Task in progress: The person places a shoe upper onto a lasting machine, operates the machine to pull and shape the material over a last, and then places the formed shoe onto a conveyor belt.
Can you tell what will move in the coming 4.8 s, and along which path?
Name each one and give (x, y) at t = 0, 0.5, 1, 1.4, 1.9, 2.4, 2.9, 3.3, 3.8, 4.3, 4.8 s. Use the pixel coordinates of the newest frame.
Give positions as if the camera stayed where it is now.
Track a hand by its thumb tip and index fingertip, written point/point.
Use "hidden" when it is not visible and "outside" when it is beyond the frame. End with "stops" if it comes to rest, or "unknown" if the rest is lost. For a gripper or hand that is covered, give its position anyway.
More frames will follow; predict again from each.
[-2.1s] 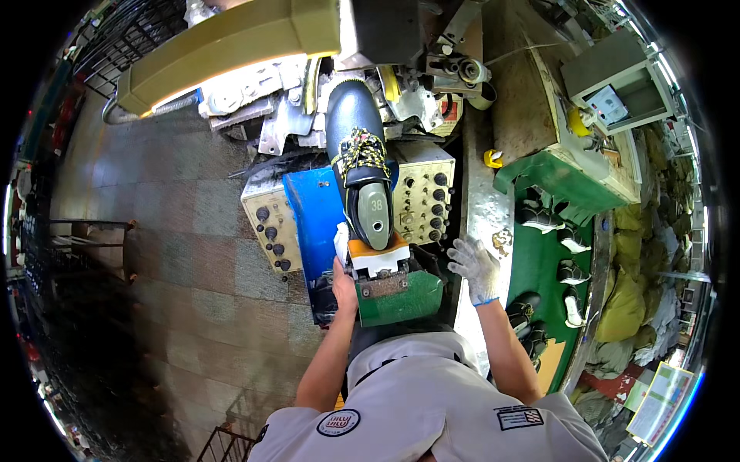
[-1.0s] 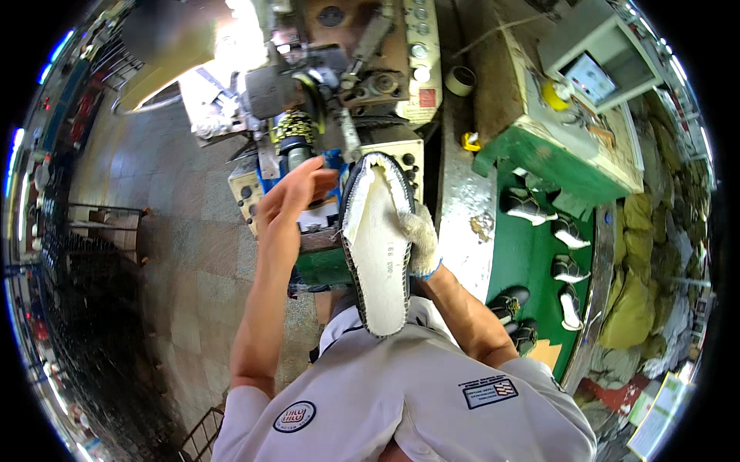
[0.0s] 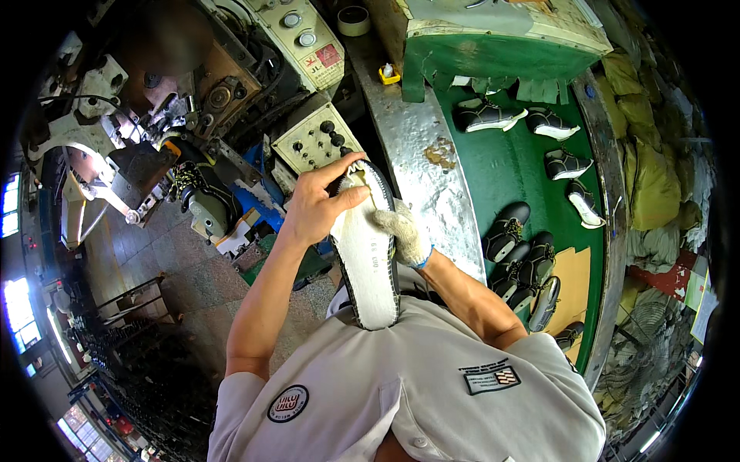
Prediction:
black shoe on last with loose white edging: (368, 245) (379, 234) (387, 221) (398, 223) (408, 258) (405, 276) (401, 284) (399, 288) (415, 213) (443, 176) (442, 171)
left hand: (363, 193)/(364, 158) (358, 165)/(351, 167) (366, 166)/(366, 181) (363, 165)/(347, 169) (369, 181)/(366, 178) (354, 230)/(358, 220) (350, 250)/(354, 234) (358, 236)/(359, 230) (319, 141)/(326, 134) (366, 220)/(367, 214) (371, 244)/(367, 239)
right hand: (376, 214)/(355, 198) (367, 235)/(382, 173) (375, 225)/(405, 169) (401, 213)/(405, 166) (424, 263)/(381, 208) (424, 284)/(371, 248) (412, 291)/(365, 266) (395, 296)/(361, 265) (413, 209)/(403, 185) (456, 167)/(466, 166) (577, 193)/(569, 213)

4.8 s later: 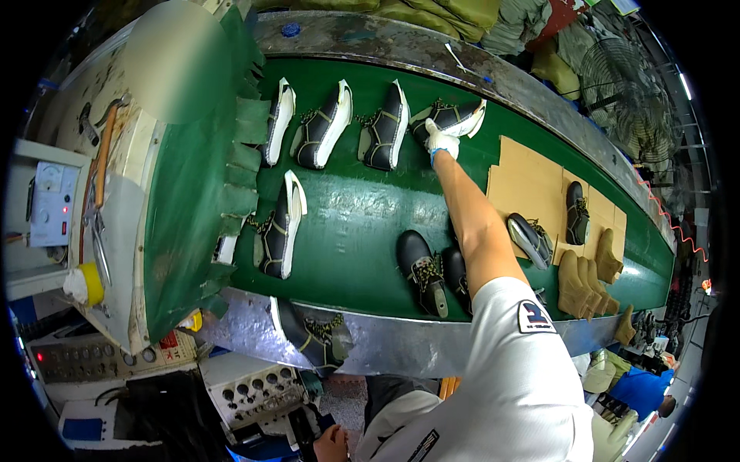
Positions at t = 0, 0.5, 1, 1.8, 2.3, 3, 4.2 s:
black shoe on last with yellow laces: outside outside outside hidden hidden hidden (311, 397)
black shoe on last with orange toe stitching: (451, 120) (433, 167) (251, 453) outside outside outside (230, 443)
left hand: (340, 432)/(336, 426) (326, 424)/(326, 418) outside/(217, 459) outside outside outside (313, 440)/(314, 444)
right hand: (429, 123)/(449, 143) (446, 199)/(425, 178) (266, 440)/(254, 428) outside outside outside (269, 433)/(268, 420)

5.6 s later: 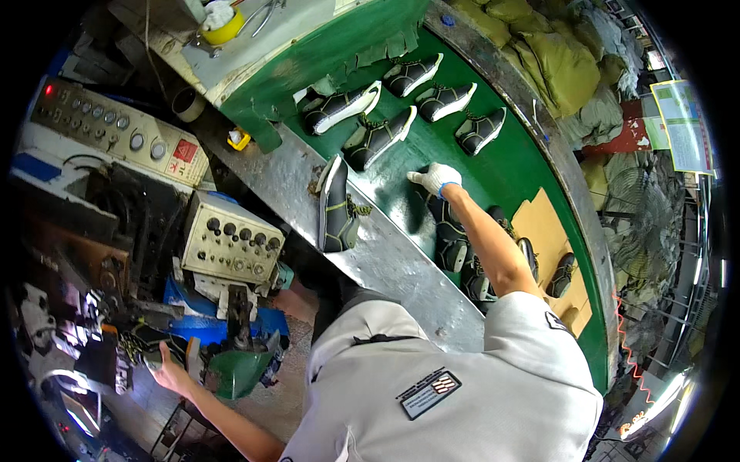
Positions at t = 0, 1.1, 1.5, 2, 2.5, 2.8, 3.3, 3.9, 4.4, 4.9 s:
black shoe on last with orange toe stitching: (156, 349) hidden hidden hidden hidden hidden (240, 334) (190, 418) (197, 378) (290, 326)
black shoe on last with yellow toe stitching: (378, 139) (213, 285) (165, 326) (147, 325) (144, 330) (142, 331) (146, 343) stops
left hand: (159, 343)/(153, 346) (161, 302)/(166, 296) (143, 344)/(140, 337) (146, 342)/(154, 322) (146, 338)/(153, 320) (151, 335)/(153, 316) (268, 331)/(241, 334) (221, 424)/(216, 399) (150, 308)/(174, 286) (287, 271)/(298, 270)
right hand: (408, 178)/(431, 179) (197, 299)/(193, 281) (154, 324)/(155, 312) (144, 314)/(144, 308) (149, 311)/(150, 306) (150, 311)/(151, 305) (223, 277)/(232, 257) (185, 355)/(182, 333) (212, 340)/(193, 291) (316, 310)/(294, 251)

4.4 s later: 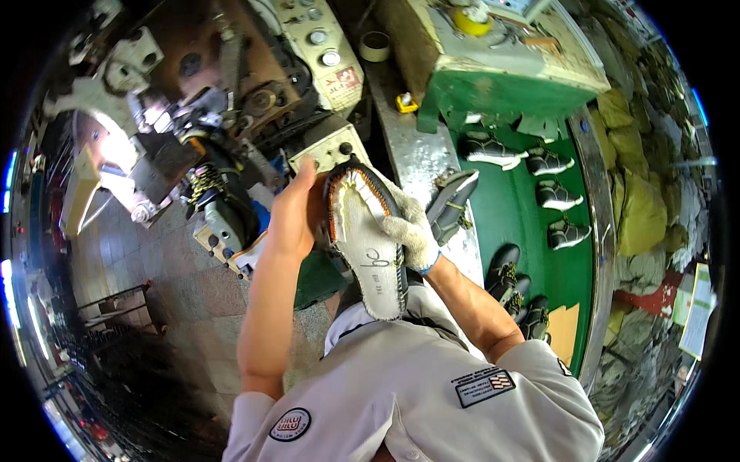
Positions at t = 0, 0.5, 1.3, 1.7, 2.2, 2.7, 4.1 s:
black shoe on last with orange toe stitching: (367, 240) (522, 234) (555, 234) (553, 237) (622, 242) (622, 242) hidden
black shoe on last with white toe edging: (568, 234) (568, 234) (568, 234) (568, 234) (568, 234) (568, 238) (244, 191)
left hand: (302, 158)/(338, 161) (456, 217)/(449, 225) (481, 226)/(481, 224) (490, 180)/(481, 193) (421, 225)/(414, 230) (419, 237)/(413, 242) (201, 190)/(215, 184)
right hand: (384, 223)/(363, 177) (465, 257)/(448, 211) (491, 249)/(476, 212) (530, 235)/(520, 214) (553, 248)/(559, 265) (564, 248)/(560, 242) (262, 173)/(257, 166)

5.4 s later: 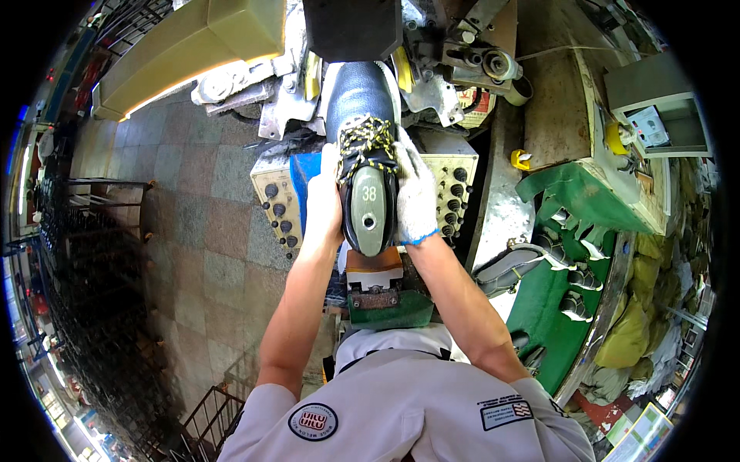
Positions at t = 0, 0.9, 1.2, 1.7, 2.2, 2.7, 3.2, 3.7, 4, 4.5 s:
black shoe on last with white toe edging: (365, 158) (369, 157) (369, 154) (371, 156) (374, 158) (353, 157) (394, 203) (423, 290) (436, 316) (451, 313)
left hand: (327, 150)/(357, 152) (350, 107)/(333, 82) (345, 115)/(330, 93) (341, 122)/(329, 111) (338, 151)/(369, 152) (318, 150)/(348, 144) (340, 157)/(338, 150) (382, 199)/(385, 211) (393, 213)/(381, 244) (412, 254)/(405, 273)
right hand: (398, 147)/(392, 129) (403, 141)/(394, 127) (403, 138)/(390, 124) (401, 139)/(390, 126) (406, 143)/(400, 128) (384, 148)/(391, 126) (444, 184)/(406, 180) (440, 264)/(421, 265) (440, 280)/(426, 287) (459, 286)/(442, 273)

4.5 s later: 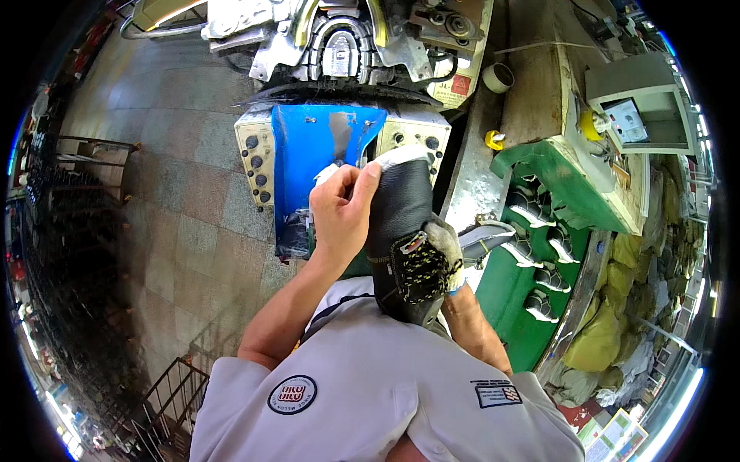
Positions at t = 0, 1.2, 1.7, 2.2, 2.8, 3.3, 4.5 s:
black shoe on last with yellow toe stitching: (328, 176) hidden hidden hidden hidden hidden (326, 190)
black shoe on last with white toe edging: (407, 234) (349, 89) (327, 73) (338, 68) (338, 73) (337, 71) (325, 93)
left hand: (371, 169)/(364, 193) (307, 90)/(316, 85) (306, 91)/(318, 92) (307, 87)/(337, 94) (304, 87)/(332, 97) (306, 92)/(331, 102) (325, 215)/(317, 197)
right hand: (419, 222)/(403, 212) (382, 84)/(372, 91) (360, 72)/(355, 79) (367, 70)/(356, 75) (364, 88)/(364, 84) (366, 87)/(347, 97) (450, 195)/(444, 193)

